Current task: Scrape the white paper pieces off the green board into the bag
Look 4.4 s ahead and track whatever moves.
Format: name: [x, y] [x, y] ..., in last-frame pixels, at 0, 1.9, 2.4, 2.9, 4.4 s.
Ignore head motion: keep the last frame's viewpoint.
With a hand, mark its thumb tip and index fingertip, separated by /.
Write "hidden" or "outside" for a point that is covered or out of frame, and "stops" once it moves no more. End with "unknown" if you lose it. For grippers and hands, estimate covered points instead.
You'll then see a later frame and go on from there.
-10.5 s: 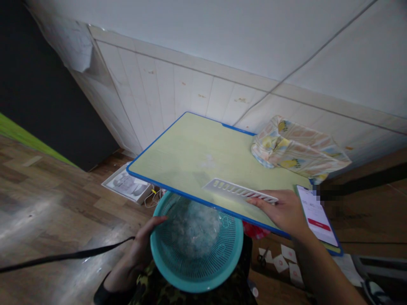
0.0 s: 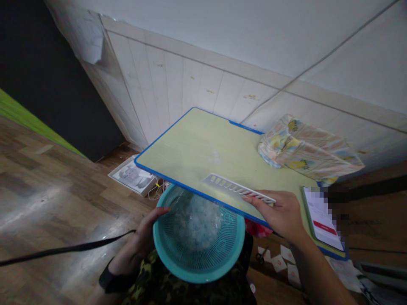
white slotted plastic scraper: [238, 191] [232, 192] [253, 165] [237, 156] [237, 163]
right hand: [246, 196]/[242, 196] [242, 196]/[241, 199] [263, 171]/[263, 172] [247, 159]/[249, 161] [249, 163]/[248, 163]

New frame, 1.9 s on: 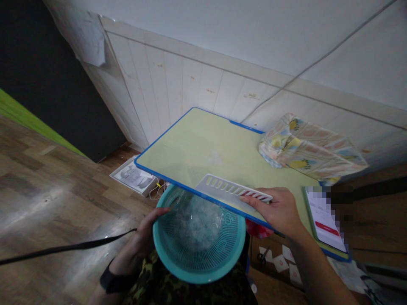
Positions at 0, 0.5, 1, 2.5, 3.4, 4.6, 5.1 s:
white slotted plastic scraper: [233, 193] [254, 165] [238, 156] [238, 163] [245, 171] [239, 178] [242, 177]
right hand: [242, 197]/[241, 199] [264, 172]/[264, 172] [248, 159]/[250, 162] [250, 163]/[249, 164] [258, 169]/[256, 169] [251, 175]/[249, 173] [254, 174]/[251, 172]

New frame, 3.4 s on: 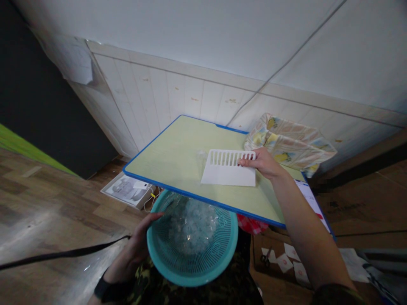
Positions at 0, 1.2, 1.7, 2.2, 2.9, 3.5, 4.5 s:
white slotted plastic scraper: [230, 168] [225, 174] [227, 173] [225, 169] [223, 153] [224, 160] [215, 180]
right hand: [240, 164]/[240, 164] [235, 170]/[234, 169] [237, 169]/[236, 168] [235, 166]/[235, 166] [234, 154]/[235, 155] [231, 159]/[235, 161] [226, 177]/[228, 177]

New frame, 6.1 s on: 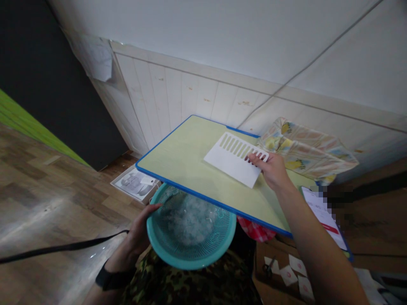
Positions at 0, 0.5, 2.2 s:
white slotted plastic scraper: [235, 159] [238, 158] [218, 178]
right hand: [249, 158]/[248, 161] [249, 156]/[249, 159] [229, 176]/[231, 177]

